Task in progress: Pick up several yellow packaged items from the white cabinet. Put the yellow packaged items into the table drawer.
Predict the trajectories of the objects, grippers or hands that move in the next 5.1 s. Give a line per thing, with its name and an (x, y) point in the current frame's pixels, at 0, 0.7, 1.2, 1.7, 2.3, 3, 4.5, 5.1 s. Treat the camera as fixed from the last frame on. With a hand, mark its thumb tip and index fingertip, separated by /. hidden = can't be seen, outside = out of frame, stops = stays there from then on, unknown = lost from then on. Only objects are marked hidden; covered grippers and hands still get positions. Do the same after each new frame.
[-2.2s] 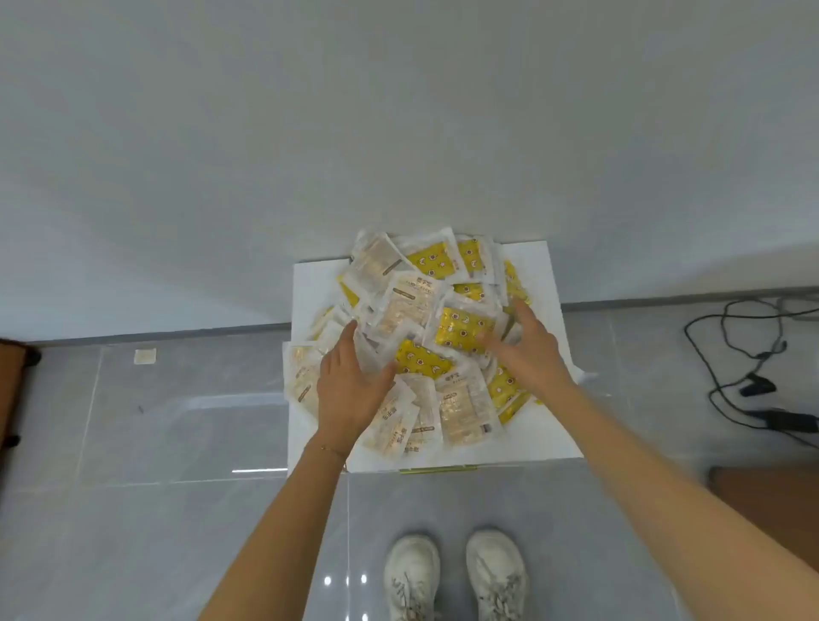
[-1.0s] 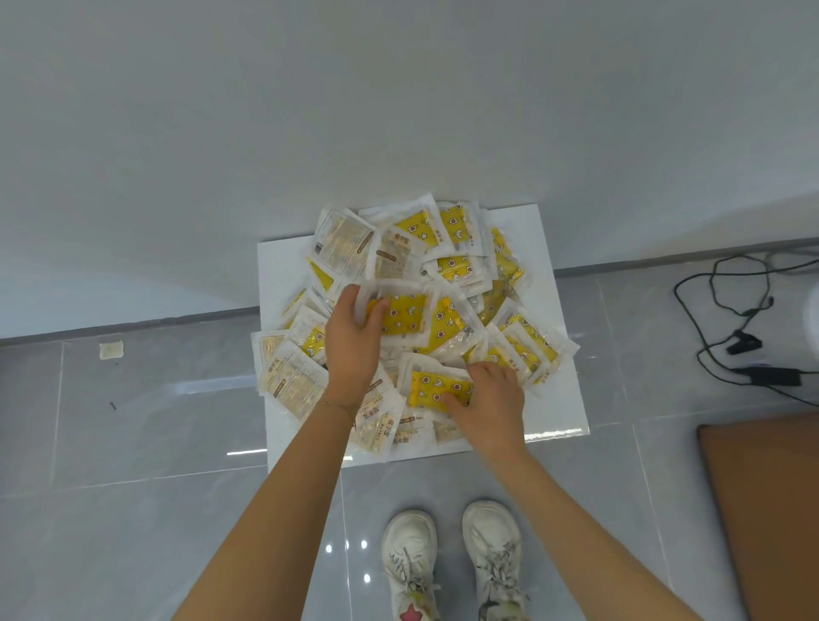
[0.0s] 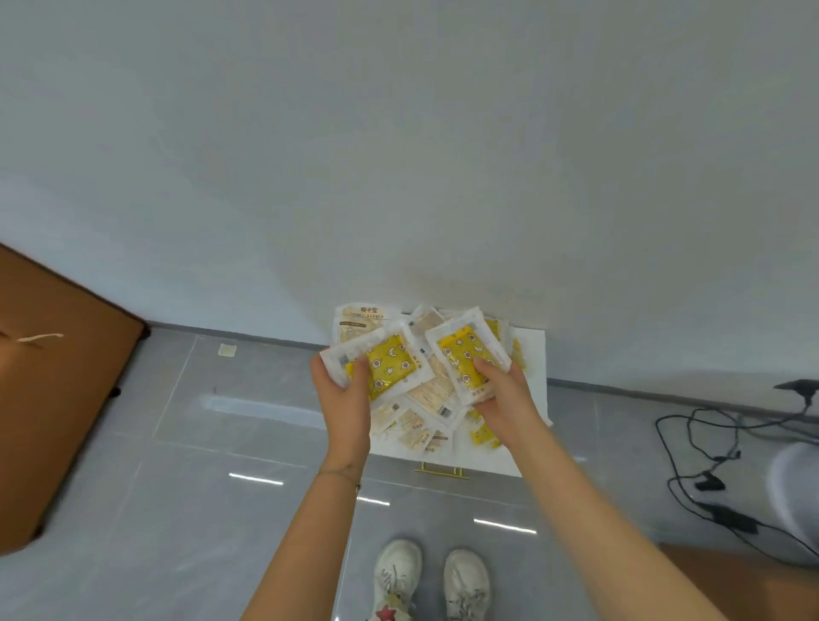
bunch of yellow packets: (381, 361) (60, 582) outside outside outside outside outside outside
bunch of yellow packets: (466, 355) (193, 482) outside outside outside outside outside outside
left hand: (362, 357)/(345, 349) (33, 585)/(4, 589) outside outside outside outside outside outside
right hand: (470, 362)/(476, 346) (201, 467)/(205, 424) outside outside outside outside outside outside

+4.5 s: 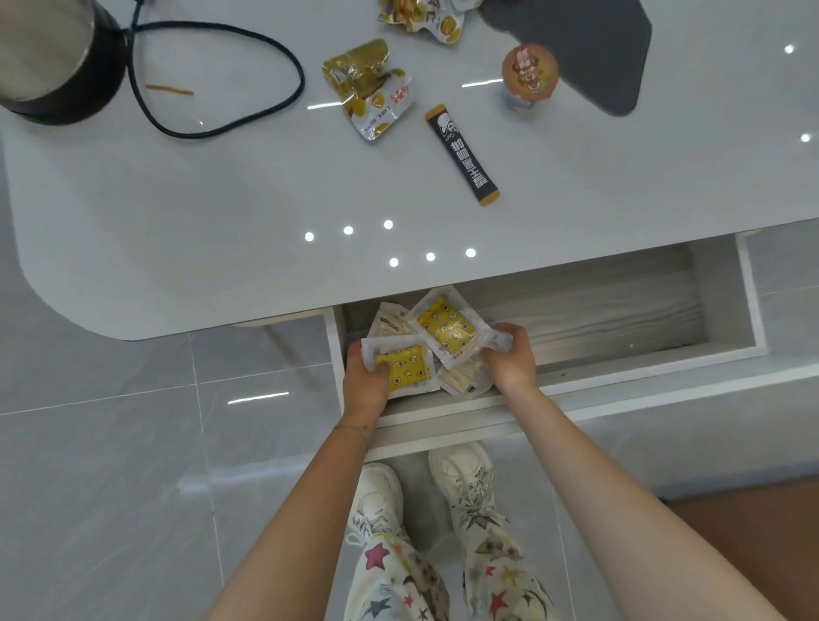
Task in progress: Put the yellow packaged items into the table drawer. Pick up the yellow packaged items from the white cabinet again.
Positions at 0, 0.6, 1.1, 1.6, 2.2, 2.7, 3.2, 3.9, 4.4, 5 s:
left hand: (383, 364)/(369, 341) (405, 383)/(378, 333) unknown
right hand: (484, 341)/(497, 327) (473, 362)/(485, 306) unknown

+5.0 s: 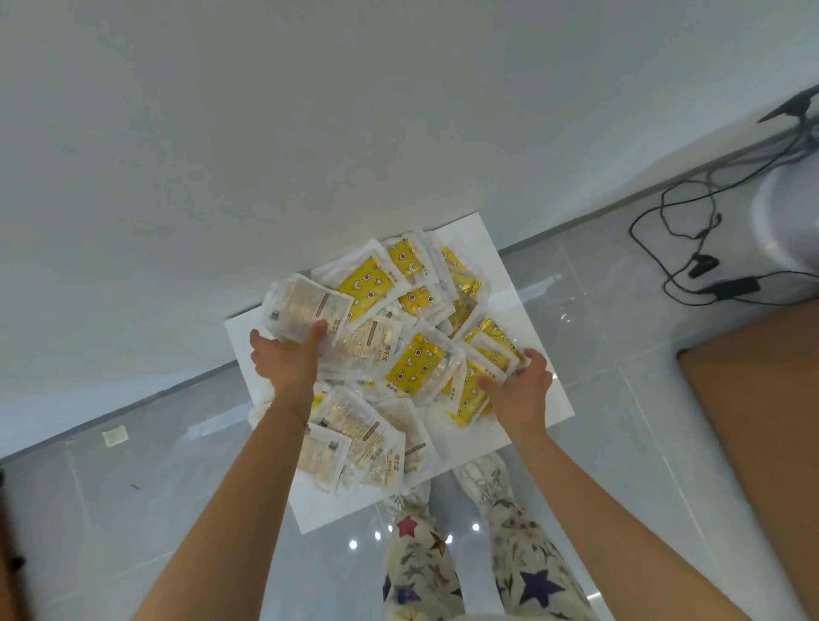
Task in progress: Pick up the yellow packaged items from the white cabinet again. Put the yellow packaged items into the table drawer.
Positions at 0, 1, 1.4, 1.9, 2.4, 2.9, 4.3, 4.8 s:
bunch of yellow packets: (307, 310) (290, 316) (260, 360) (268, 435) outside outside outside outside
bunch of yellow packets: (480, 380) (498, 365) (452, 370) (431, 425) outside outside outside outside
left hand: (323, 323)/(259, 332) (300, 345)/(265, 339) (265, 385)/(226, 380) (265, 491)/(211, 474) outside unknown
right hand: (476, 378)/(518, 352) (510, 358)/(523, 348) (480, 353)/(492, 336) (456, 386)/(468, 348) outside unknown

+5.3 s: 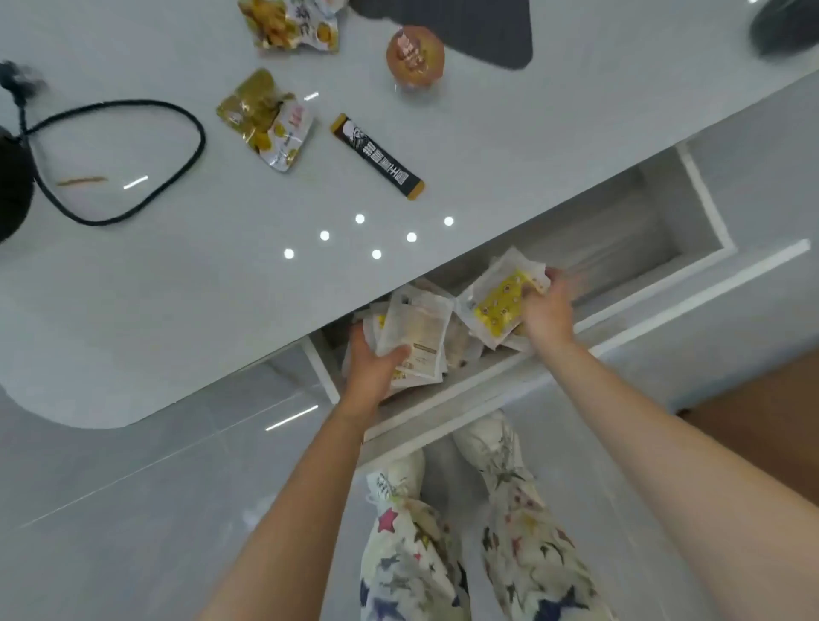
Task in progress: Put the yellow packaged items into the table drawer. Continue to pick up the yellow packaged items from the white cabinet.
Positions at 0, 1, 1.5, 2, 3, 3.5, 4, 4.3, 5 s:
left hand: (408, 347)/(376, 320) (401, 416)/(352, 352) unknown
right hand: (529, 284)/(537, 270) (511, 340)/(491, 252) unknown

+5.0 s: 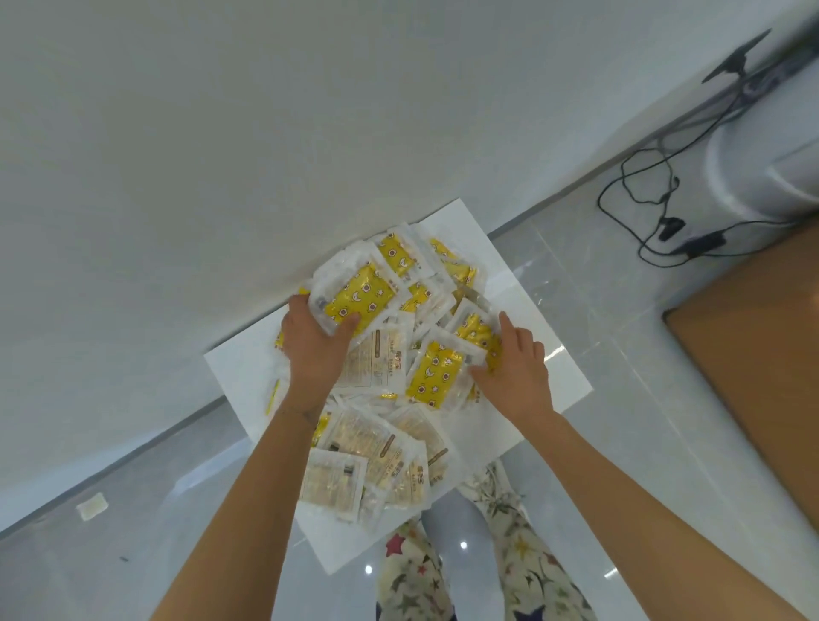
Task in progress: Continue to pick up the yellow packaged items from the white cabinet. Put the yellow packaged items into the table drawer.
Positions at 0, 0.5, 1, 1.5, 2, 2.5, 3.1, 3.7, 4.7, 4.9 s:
bunch of yellow packets: (358, 294) (327, 322) (303, 387) outside outside hidden hidden hidden outside outside
bunch of yellow packets: (438, 371) (444, 377) (503, 354) (438, 494) outside hidden hidden hidden outside outside
left hand: (359, 310)/(320, 304) (331, 341)/(296, 326) (305, 412)/(255, 395) outside outside unknown
right hand: (471, 360)/(504, 312) (445, 386)/(473, 350) (510, 357)/(521, 324) (448, 482)/(453, 375) outside unknown

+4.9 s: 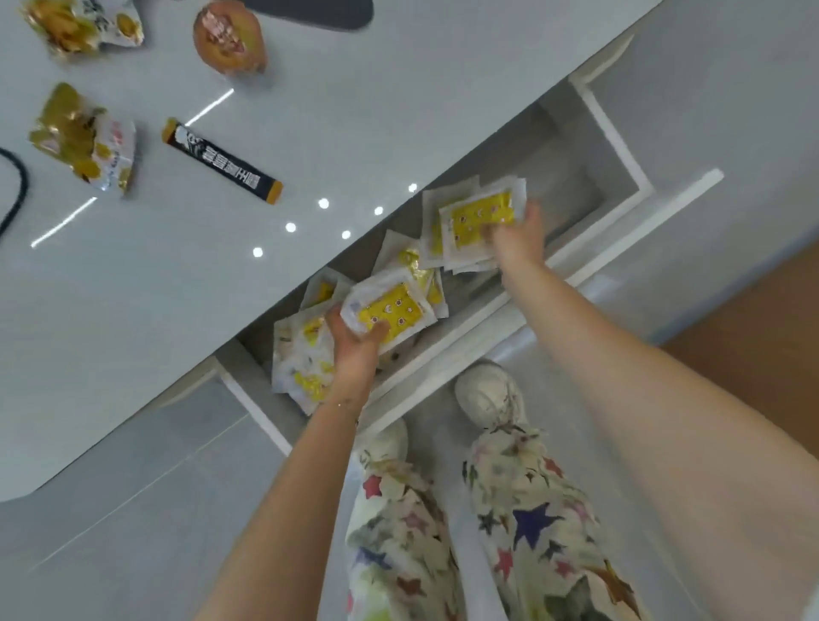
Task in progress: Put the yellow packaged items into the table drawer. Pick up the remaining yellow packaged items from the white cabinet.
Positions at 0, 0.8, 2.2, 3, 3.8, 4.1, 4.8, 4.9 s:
bunch of yellow packets: (476, 222) (467, 199) hidden hidden hidden hidden hidden hidden
left hand: (384, 316)/(342, 299) (364, 354)/(294, 294) unknown
right hand: (488, 230)/(502, 209) (522, 266)/(523, 177) unknown

